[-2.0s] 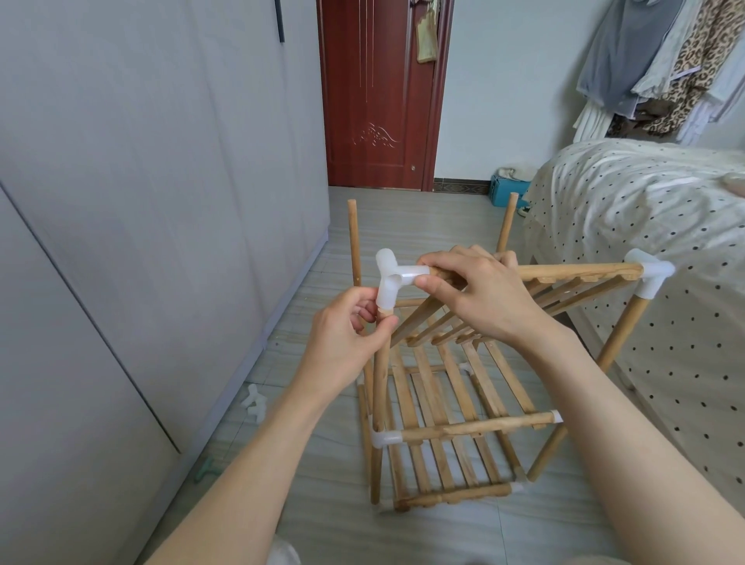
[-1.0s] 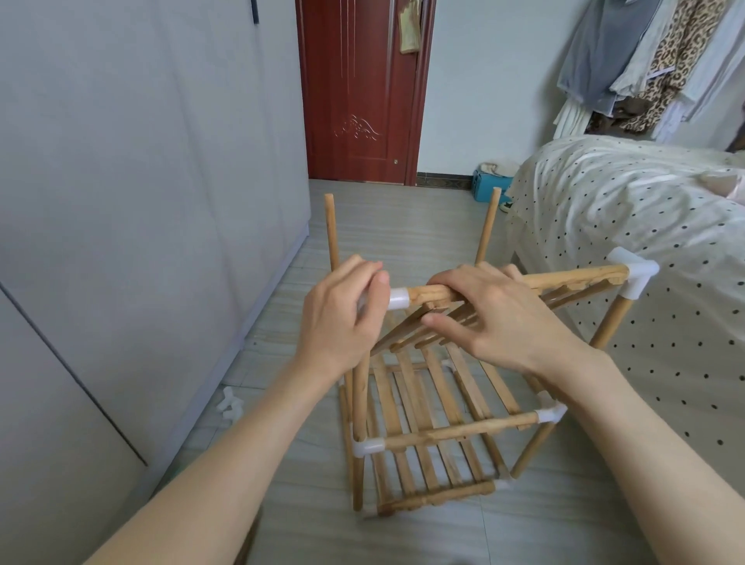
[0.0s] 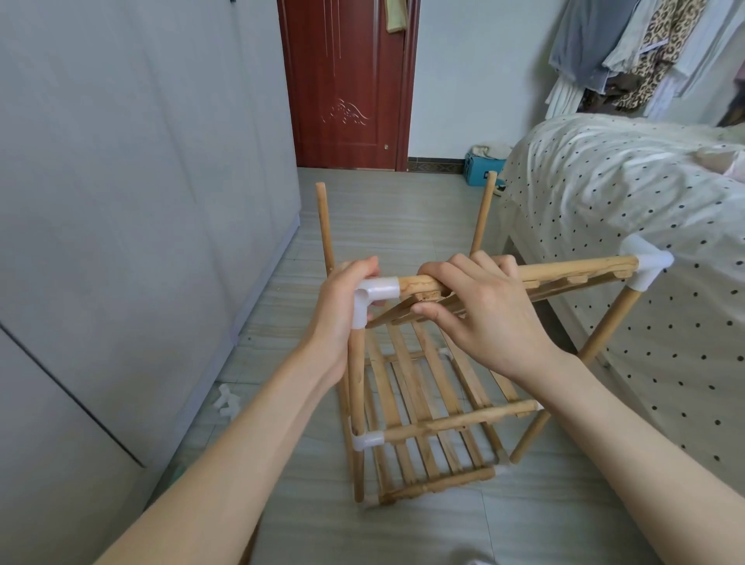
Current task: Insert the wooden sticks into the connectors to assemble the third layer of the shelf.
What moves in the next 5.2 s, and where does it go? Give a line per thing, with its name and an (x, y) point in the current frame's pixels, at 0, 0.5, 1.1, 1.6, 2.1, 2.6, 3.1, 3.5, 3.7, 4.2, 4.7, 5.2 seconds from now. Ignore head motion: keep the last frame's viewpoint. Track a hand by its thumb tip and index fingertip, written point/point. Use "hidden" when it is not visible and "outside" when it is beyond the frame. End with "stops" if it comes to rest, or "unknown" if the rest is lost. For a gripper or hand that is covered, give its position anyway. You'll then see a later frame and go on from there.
wooden shelf frame: (425, 402) (426, 405) (429, 402) (434, 391) (430, 392) (430, 386) (429, 386) (430, 387) (430, 386) (429, 384) (440, 373) (447, 375)
slatted wooden panel: (483, 297) (483, 301) (482, 300) (479, 303) (468, 305) (469, 300) (478, 306) (480, 305) (483, 300) (494, 300) (488, 294) (499, 297)
left hand: (374, 261)/(382, 277) (373, 270)/(379, 312) (378, 282)/(393, 293) (372, 285)/(390, 291) (369, 287)/(396, 293) (371, 287)/(397, 292) (379, 292)/(403, 296) (392, 289)/(420, 302) (401, 297)/(414, 309) (414, 301)/(456, 321) (438, 276)/(465, 293) (456, 329)/(464, 288)
right hand: (413, 298)/(421, 279) (412, 304)/(421, 285) (411, 311)/(422, 290) (643, 202)/(639, 237) (648, 291)/(631, 278) (643, 234)/(626, 260) (638, 248)/(633, 255) (636, 234)/(616, 239) (615, 236)/(621, 241) (616, 238)/(622, 242) (547, 249)/(560, 250) (620, 249)/(613, 234)

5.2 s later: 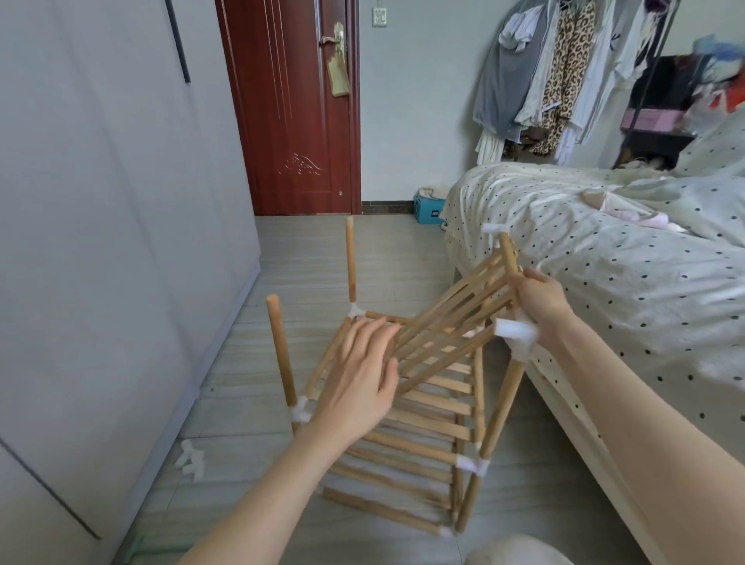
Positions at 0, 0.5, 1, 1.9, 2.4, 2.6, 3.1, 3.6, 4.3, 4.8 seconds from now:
wooden shelf frame: (407, 402) (401, 399) (403, 379) (403, 379) (403, 379) (403, 379) (403, 379) (403, 379) (397, 383) (396, 384)
slatted wooden panel: (448, 324) (447, 321) (448, 307) stops
wooden stick: (215, 562) (215, 562) (215, 562) (215, 562) outside (177, 555) (246, 439) (406, 326) (436, 307) (429, 297)
left hand: (392, 353)/(396, 318) (279, 354)/(273, 296) (314, 351)/(310, 293) (207, 557)/(201, 516) outside outside (249, 444)/(265, 410) (425, 316)/(441, 290) (460, 305)/(461, 284) (467, 293)/(471, 283)
right hand: (514, 276)/(509, 265) (534, 297)/(523, 285) (507, 309)/(552, 288) (278, 536)/(283, 516) outside (293, 562)/(301, 545) (377, 417)/(381, 424) (571, 293)/(559, 296) (549, 276)/(522, 272) (549, 279)/(525, 272)

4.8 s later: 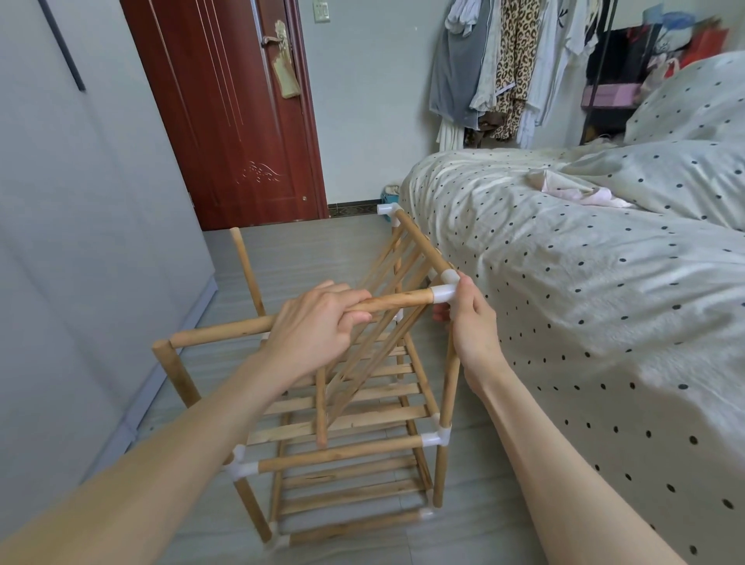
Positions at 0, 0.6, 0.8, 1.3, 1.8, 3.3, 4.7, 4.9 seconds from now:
wooden shelf frame: (349, 402) (349, 399) (349, 394) (359, 389) (359, 389) (359, 389) (359, 389) (355, 404)
wooden stick: (309, 318) (289, 322) (288, 318) (269, 333) (274, 355) stops
white plastic connector: (95, 530) (95, 530) (95, 530) (95, 530) (95, 530) (104, 515) (37, 525) (50, 493)
left hand: (368, 305)/(376, 291) (300, 321)/(305, 307) (295, 316)/(306, 304) (287, 342)/(302, 294) (84, 463)/(120, 431) (131, 531)/(122, 505) (97, 485)/(91, 495) (108, 448)/(105, 460)
right hand: (468, 277)/(442, 271) (445, 298)/(447, 294) (434, 309)/(448, 285) (378, 363)/(403, 345) (186, 475)/(202, 480) outside (221, 490)/(246, 457) (235, 505)/(249, 491)

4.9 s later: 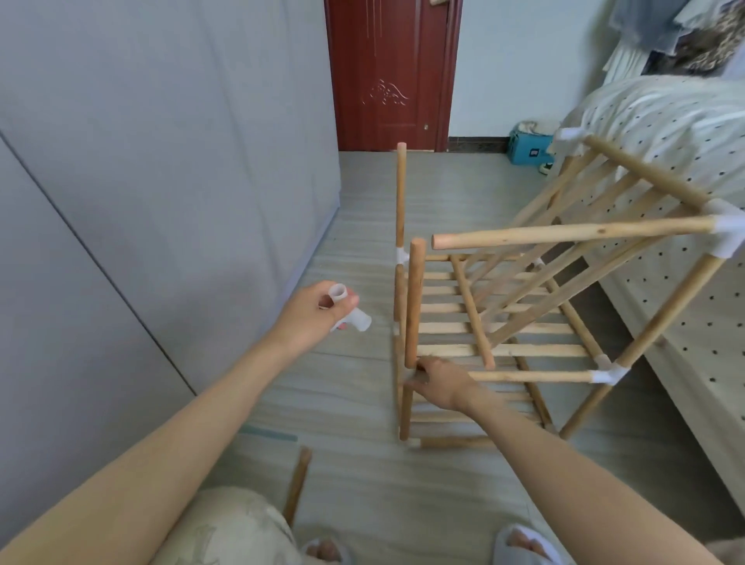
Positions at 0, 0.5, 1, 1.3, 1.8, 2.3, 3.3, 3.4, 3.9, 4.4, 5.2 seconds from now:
wooden shelf frame: (506, 326) (508, 348) stops
wooden stick: (570, 233) (570, 233) (570, 233) (570, 233) (570, 233) (570, 233) (613, 243) (617, 239) (622, 235) (631, 233) (622, 236)
white plastic connector: (348, 311) (399, 272) (409, 286) (411, 285) (420, 262) (443, 240) (444, 245) (443, 245) (465, 252) (476, 252) (485, 268)
left hand: (355, 297)/(355, 305) (407, 265)/(403, 249) (413, 277)/(419, 262) (418, 277)/(425, 270) (403, 242)/(432, 244) (449, 230)/(423, 219) (465, 244)/(461, 205) (461, 244)/(461, 204) (477, 259)/(484, 212) (491, 258)/(472, 201) (422, 209)/(457, 224)
right hand: (409, 375)/(413, 369) (475, 353)/(465, 344) (528, 338)/(528, 333) (521, 321)/(526, 322) (523, 322)/(529, 325) (522, 326)/(526, 326) (522, 246)/(506, 252) (527, 240)/(512, 249) (533, 232)/(515, 242) (532, 233)/(520, 242) (575, 218)/(607, 243)

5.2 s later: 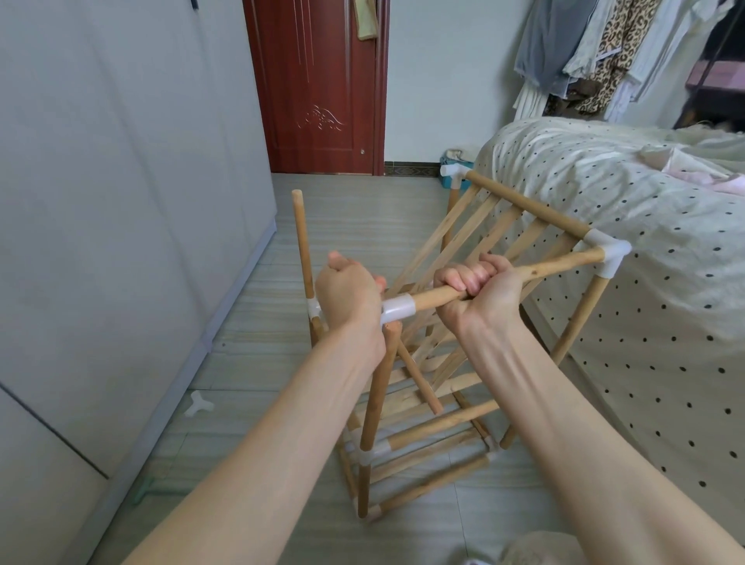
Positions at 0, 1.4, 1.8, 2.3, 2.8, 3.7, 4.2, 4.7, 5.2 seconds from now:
wooden shelf frame: (425, 384) (429, 395) (428, 395) (424, 393) (425, 390) (435, 360) (438, 354) (451, 343) (452, 342)
slatted wooden panel: (471, 268) (471, 268) (471, 268) (471, 268) (471, 268) (471, 268) (471, 268) (462, 255) (462, 258)
wooden stick: (506, 277) (521, 272) (520, 278) (515, 282) (519, 282) (600, 243) (602, 232) stops
white plastic connector: (390, 309) (392, 294) (388, 306) (388, 318) (391, 316) (583, 300) (607, 289) (621, 284) (617, 289)
left hand: (325, 251)/(360, 266) (411, 345)/(405, 328) (385, 301)/(396, 300) (391, 284)/(397, 332) (391, 276)/(405, 322) (467, 365)/(488, 357) (472, 371)/(482, 372) (468, 354)/(482, 337) (484, 347)/(488, 337)
right hand: (472, 257)/(495, 283) (452, 256)/(440, 291) (438, 270)/(432, 305) (433, 277)/(433, 319) (448, 274)/(443, 327) (611, 289)/(583, 316) (623, 278)/(612, 313) (643, 257)/(627, 309) (631, 269)/(621, 306)

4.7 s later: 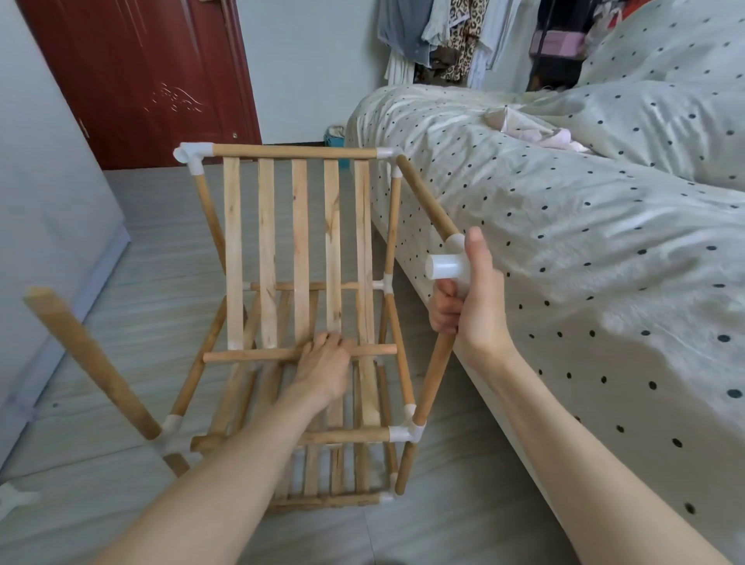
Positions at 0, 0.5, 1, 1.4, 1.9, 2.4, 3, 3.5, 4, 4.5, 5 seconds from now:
wooden shelf frame: (309, 355) (309, 355) (295, 378) (296, 383) (292, 383) (255, 415) (238, 429) (242, 426) (235, 395) (232, 395) (196, 405)
slatted wooden panel: (300, 250) (296, 255) (259, 223) (242, 207) (225, 205) (180, 210) (146, 220) (153, 218) (160, 211) (159, 210) (122, 194)
wooden stick: (426, 198) (426, 200) (423, 195) (423, 194) (411, 194) (403, 216) (394, 225) (389, 220) (391, 214) (387, 211) (348, 234)
white plastic connector: (451, 266) (445, 272) (442, 271) (445, 273) (437, 270) (392, 303) (377, 322) (375, 315) (387, 318) (386, 312) (273, 342)
left hand: (338, 359)/(354, 335) (352, 349)/(357, 334) (356, 308)/(358, 303) (397, 293)/(357, 284) (398, 285)/(376, 265) (366, 315)/(336, 305) (373, 323)/(336, 316) (366, 315)/(347, 277) (319, 313)/(310, 309) (324, 308)/(312, 304) (210, 296)/(243, 254)
right hand: (465, 232)/(460, 293) (453, 248)/(452, 293) (450, 244)/(436, 284) (452, 247)/(438, 292) (446, 247)/(431, 280) (402, 275)/(386, 324) (375, 300)/(380, 320) (371, 293)/(366, 312) (370, 255)/(377, 263) (369, 245)/(376, 259) (306, 260)/(268, 301)

